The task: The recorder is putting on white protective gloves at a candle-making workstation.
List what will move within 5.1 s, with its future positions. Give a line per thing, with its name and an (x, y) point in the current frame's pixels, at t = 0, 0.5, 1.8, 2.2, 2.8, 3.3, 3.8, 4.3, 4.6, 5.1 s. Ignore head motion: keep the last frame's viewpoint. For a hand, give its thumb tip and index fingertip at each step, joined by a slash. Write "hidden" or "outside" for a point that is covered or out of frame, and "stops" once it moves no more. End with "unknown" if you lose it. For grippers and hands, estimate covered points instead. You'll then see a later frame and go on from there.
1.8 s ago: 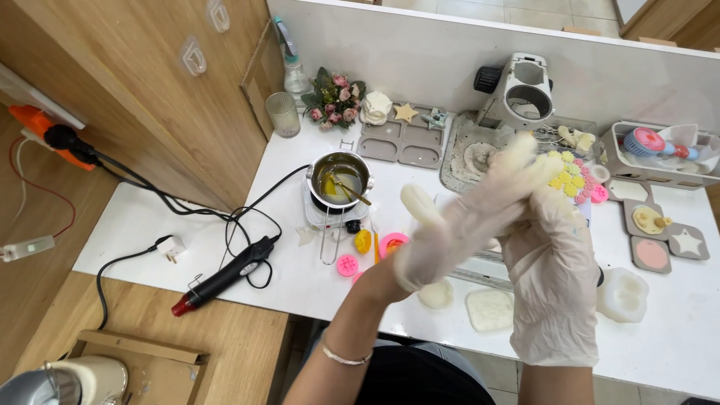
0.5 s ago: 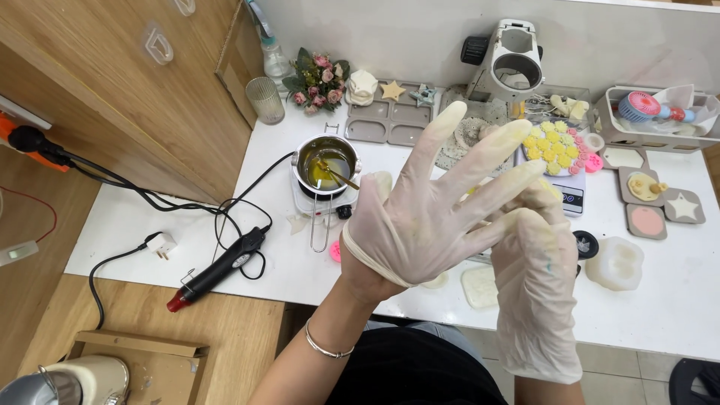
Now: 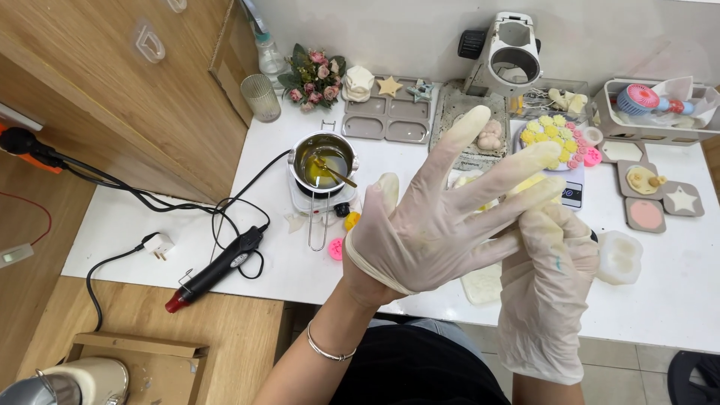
white latex glove: (428, 225) (416, 213) (471, 205) (478, 210) (488, 213) (506, 209) (518, 206) (501, 219) (520, 224) (502, 214)
left hand: (396, 174)/(476, 108) (364, 161)/(432, 103) (409, 237)/(423, 228) (407, 236)/(404, 235) (399, 240)/(389, 243) (405, 243)/(404, 245) (417, 268)/(408, 266) (425, 280)/(425, 285) (493, 334)/(492, 320) (445, 204)/(456, 213)
right hand: (540, 217)/(535, 207) (480, 259)/(505, 230) (545, 163)/(525, 162) (578, 163)/(558, 150) (599, 157)/(572, 151) (626, 158)/(591, 152) (579, 160)/(583, 153) (565, 162)/(558, 156) (561, 160)/(552, 153) (575, 168)/(545, 155)

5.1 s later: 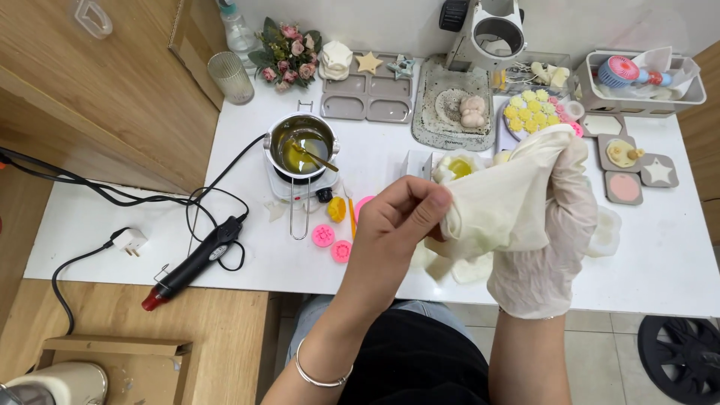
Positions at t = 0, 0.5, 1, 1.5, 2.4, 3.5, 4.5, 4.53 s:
white latex glove: (501, 205) (495, 197) (519, 208) (486, 197) (417, 188) (375, 239) (401, 192) (401, 194)
left hand: (440, 197)/(451, 206) (444, 188)/(457, 175) (475, 228)/(457, 180) (409, 189)/(404, 173) (405, 183)/(396, 182) (410, 192)/(391, 188) (322, 142)/(328, 139) (324, 142)/(331, 138)
right hand: (579, 152)/(545, 138) (561, 152)/(536, 134) (580, 148)/(546, 130) (604, 152)/(583, 143) (425, 180)/(426, 155) (430, 112)/(432, 103) (475, 232)/(456, 192) (478, 231)/(458, 190)

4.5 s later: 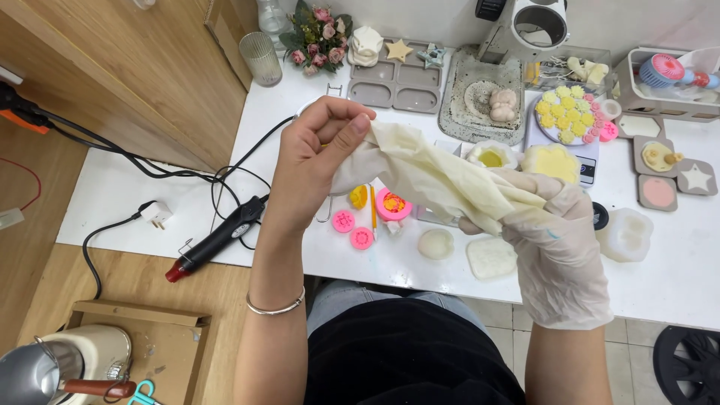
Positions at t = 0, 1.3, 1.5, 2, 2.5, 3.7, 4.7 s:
white latex glove: (433, 177) (410, 191) (391, 195) (408, 188) (399, 166) (405, 185) (422, 192)
left hand: (361, 122)/(368, 119) (410, 204)/(405, 202) (385, 185)/(391, 182) (396, 182)/(415, 177) (391, 142)/(405, 120) (428, 173)/(428, 136) (447, 201)/(439, 189)
right hand: (509, 216)/(489, 177) (406, 211)/(410, 202) (392, 228)/(396, 217) (395, 232)/(400, 218) (389, 228)/(392, 221) (436, 207)/(443, 187) (445, 246)/(439, 247)

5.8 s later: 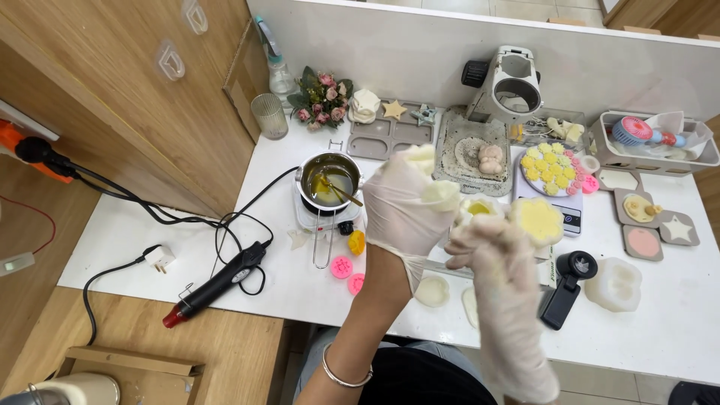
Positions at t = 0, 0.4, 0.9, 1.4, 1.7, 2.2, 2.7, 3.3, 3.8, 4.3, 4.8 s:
white latex glove: (407, 208) (432, 212) (421, 199) (410, 202) (413, 198) (405, 193) (385, 209) (383, 225) (378, 210) (387, 221) (389, 226)
left hand: (457, 206)/(438, 173) (462, 190)/(458, 180) (450, 182)/(448, 168) (419, 179)/(426, 175) (398, 167)/(429, 162) (400, 152)/(424, 152) (397, 161)/(426, 166) (433, 220)/(457, 190) (407, 184)/(439, 168) (373, 169)/(422, 174) (395, 176)/(433, 179)
right hand: (472, 258)/(472, 232) (425, 284)/(431, 281) (404, 263)/(413, 258) (400, 244)/(409, 236) (400, 250)/(404, 249) (371, 272)/(384, 265) (455, 209)/(455, 198) (454, 216)/(446, 222) (405, 263)/(409, 246) (407, 288)/(401, 274) (467, 221)/(454, 221)

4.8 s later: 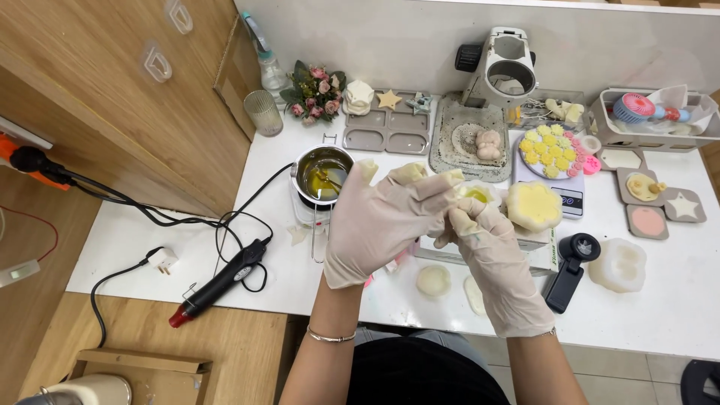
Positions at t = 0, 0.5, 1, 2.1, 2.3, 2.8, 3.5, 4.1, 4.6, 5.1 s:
white latex glove: (377, 223) (376, 224) (374, 214) (376, 206) (368, 209) (377, 218) (379, 224) (381, 228) (373, 223) (369, 218)
left hand: (380, 172)/(416, 173) (372, 172)/(426, 181) (323, 165)/(401, 140) (350, 167)/(385, 142) (353, 165)/(386, 146) (371, 184)/(404, 165) (335, 178)/(398, 151) (438, 225)/(442, 209) (319, 176)/(387, 146) (311, 177)/(371, 144)
right hand: (456, 213)/(443, 214) (475, 207)/(461, 212) (397, 262)/(407, 251) (396, 251)/(399, 253) (382, 267)/(387, 269) (438, 207)/(436, 212) (395, 252)/(405, 255) (459, 213)/(457, 209) (398, 258)/(395, 262) (369, 304)/(382, 314)

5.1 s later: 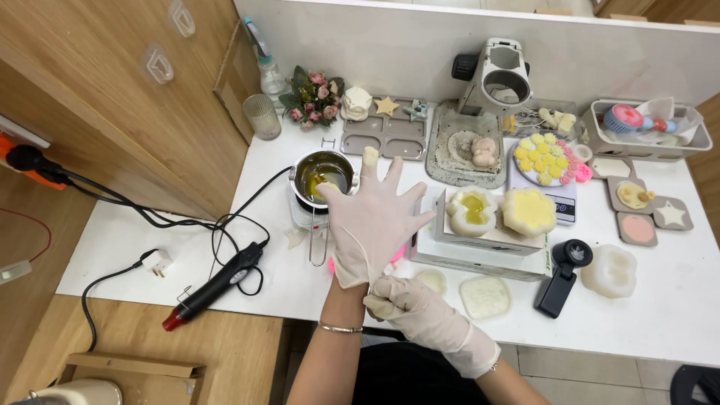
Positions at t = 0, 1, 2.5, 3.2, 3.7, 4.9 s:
white latex glove: (371, 219) (390, 220) (386, 233) (430, 229) (415, 195) outside
left hand: (316, 177)/(376, 146) (319, 165)/(429, 141) (348, 185)/(410, 163) (420, 236)/(433, 233) (342, 258)/(346, 251) (358, 250)/(364, 249)
right hand: (368, 305)/(381, 316) (385, 310)/(393, 316) (433, 254)/(443, 232) (451, 191)/(441, 196) (489, 111)/(484, 120) (468, 41)/(462, 30)

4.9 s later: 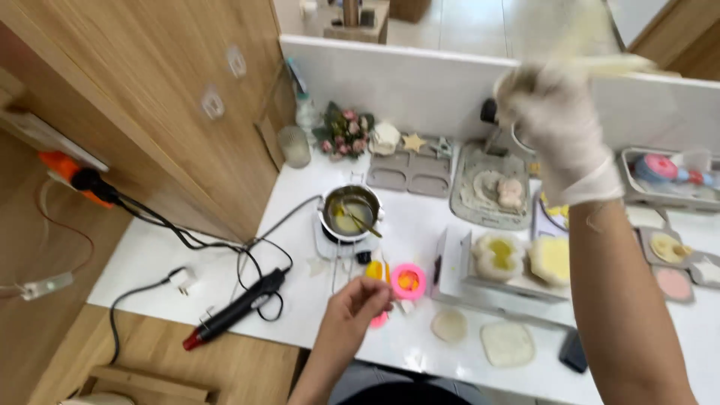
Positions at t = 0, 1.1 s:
white latex glove: (579, 51) (511, 238)
left hand: (387, 302)/(393, 301) (477, 257)/(472, 232)
right hand: (506, 111)/(500, 101) (543, 167)/(531, 144)

